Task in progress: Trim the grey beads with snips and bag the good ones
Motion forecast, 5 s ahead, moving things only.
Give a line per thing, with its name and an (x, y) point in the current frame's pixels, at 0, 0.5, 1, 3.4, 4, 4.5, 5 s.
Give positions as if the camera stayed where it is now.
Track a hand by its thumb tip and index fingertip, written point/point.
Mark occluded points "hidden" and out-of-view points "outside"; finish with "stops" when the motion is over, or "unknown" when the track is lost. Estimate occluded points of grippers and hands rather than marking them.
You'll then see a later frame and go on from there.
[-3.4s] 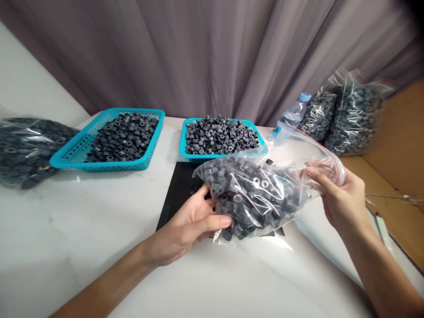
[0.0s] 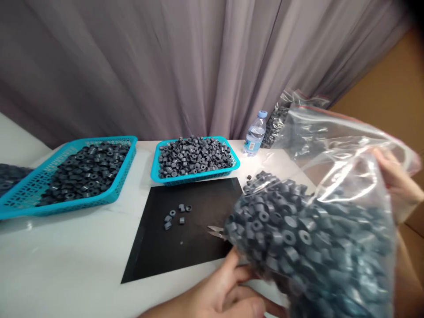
clear zip bag partly filled with grey beads: (321, 216) (391, 155) (345, 151) (313, 120) (255, 97) (242, 121) (231, 120)
left hand: (267, 300)/(269, 244) (230, 213)/(240, 213) (254, 192)/(259, 197) unknown

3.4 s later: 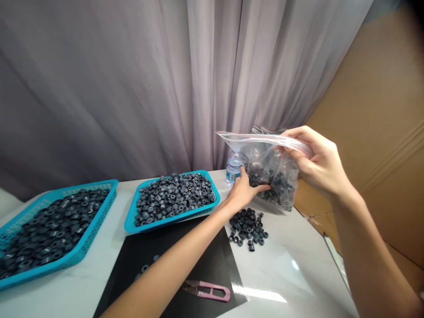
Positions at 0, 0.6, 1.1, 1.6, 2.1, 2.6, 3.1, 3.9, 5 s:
clear zip bag partly filled with grey beads: (268, 170) (224, 147) (221, 161) (204, 168) (211, 166) (214, 158) stops
small water bottle with blue cap: (234, 169) (234, 169) (234, 169) (234, 169) (234, 169) (234, 164) (247, 181) (248, 176) (248, 176)
small handful of grey beads: (146, 268) (146, 268) (146, 268) (146, 268) (146, 268) (146, 268) (148, 278) hidden hidden
right hand: (289, 146)/(282, 142) (233, 109)/(232, 112) (225, 135)/(224, 140) (198, 159)/(199, 151) (235, 138)/(230, 147) (232, 157)/(235, 153) (250, 168)/(261, 160) (211, 196)/(214, 200) (218, 194)/(217, 192)

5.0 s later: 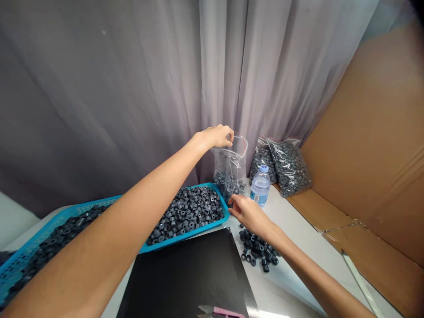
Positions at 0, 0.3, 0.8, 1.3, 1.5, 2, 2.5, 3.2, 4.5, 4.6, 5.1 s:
left hand: (231, 146)/(231, 142) (211, 154)/(210, 158) (204, 224)/(204, 223) (207, 228)/(206, 230) (204, 225)/(204, 229) (188, 208)/(190, 208) (201, 210)/(203, 209) (205, 210)/(211, 205) (203, 208)/(204, 205) (206, 212)/(208, 207) (204, 210)/(207, 210)
right hand: (230, 208)/(229, 206) (219, 217)/(218, 214) (210, 220)/(211, 222) (217, 222)/(215, 220) (217, 222)/(215, 221) (216, 218)/(214, 214) (213, 222)/(210, 213) (221, 212)/(218, 205) (233, 135)/(231, 136) (228, 132)/(231, 134) (206, 196)/(203, 187)

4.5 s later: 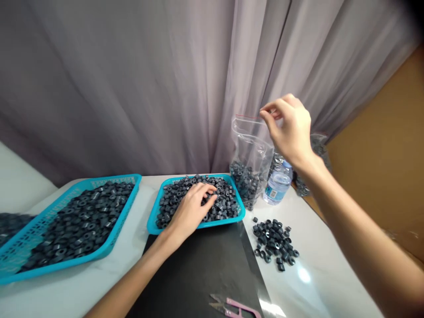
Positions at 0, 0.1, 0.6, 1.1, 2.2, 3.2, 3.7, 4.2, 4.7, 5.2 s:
grey bead: hidden hidden hidden (220, 193) (224, 198) (225, 197) (256, 115) hidden hidden hidden
left hand: (217, 193)/(218, 191) (219, 198)/(221, 194) (219, 196)/(222, 197) (220, 192)/(226, 196) (222, 197)/(223, 200) (225, 203)/(220, 194) (187, 185)/(185, 185) (186, 197)/(187, 192) (183, 195)/(184, 191) (192, 199)/(196, 195)
right hand: (264, 114)/(260, 116) (254, 113)/(255, 115) (226, 181)/(223, 171) (226, 196)/(222, 192) (229, 203)/(224, 195) (229, 205)/(226, 195) (254, 114)/(258, 112) (245, 109)/(248, 113) (208, 193)/(202, 192) (211, 192)/(211, 193)

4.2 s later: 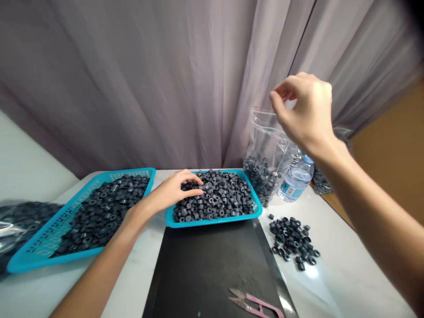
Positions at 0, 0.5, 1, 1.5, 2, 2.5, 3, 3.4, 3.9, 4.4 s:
a few grey beads: hidden hidden hidden hidden (219, 178) (217, 188) (221, 198) (222, 198) (231, 102) hidden
left hand: (203, 190)/(202, 186) (200, 188)/(200, 184) (210, 192)/(214, 188) (214, 195)/(218, 192) (217, 182)/(217, 177) (215, 183)/(222, 183) (218, 187)/(230, 186) (218, 184)/(232, 189) (246, 100)/(249, 98) (273, 103)/(271, 108)
right hand: (272, 96)/(273, 101) (224, 186)/(217, 186) (227, 186)/(227, 187) (230, 182)/(228, 183) (227, 181)/(225, 173) (226, 193)/(213, 180) (229, 199)/(217, 192) (254, 176)/(246, 169) (305, 129)/(307, 144) (309, 132)/(312, 147)

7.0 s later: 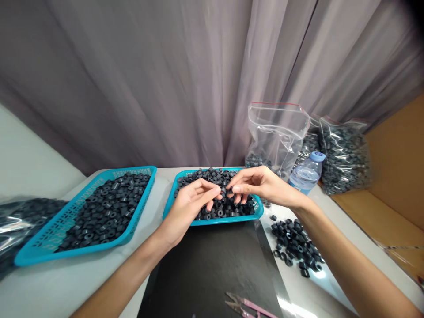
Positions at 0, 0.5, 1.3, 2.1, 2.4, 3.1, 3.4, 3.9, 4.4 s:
a few grey beads: (226, 192) (227, 191) (222, 205) (284, 100) hidden hidden hidden hidden hidden
left hand: (220, 189)/(220, 193) (218, 191)/(222, 186) (219, 195)/(227, 196) (295, 106)/(292, 107) (287, 105)/(282, 114) (207, 182)/(205, 181) (214, 192)/(214, 192) (264, 233)/(263, 242) (290, 252)/(293, 253)
right hand: (235, 191)/(229, 190) (237, 194)/(230, 190) (236, 192)/(221, 194) (357, 122)/(333, 120) (309, 166)/(300, 168) (273, 240)/(276, 242) (289, 231)/(288, 226) (296, 219)/(304, 216) (286, 100)/(299, 103)

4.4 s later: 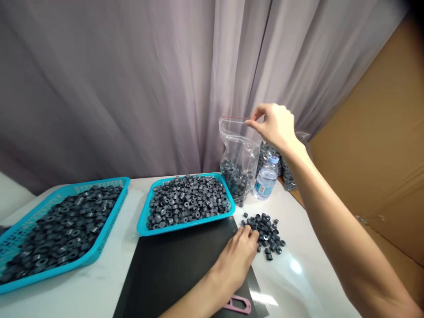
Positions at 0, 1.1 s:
left hand: (257, 245)/(260, 246) (183, 204)/(181, 208)
right hand: (244, 121)/(254, 123) (199, 195)/(199, 198)

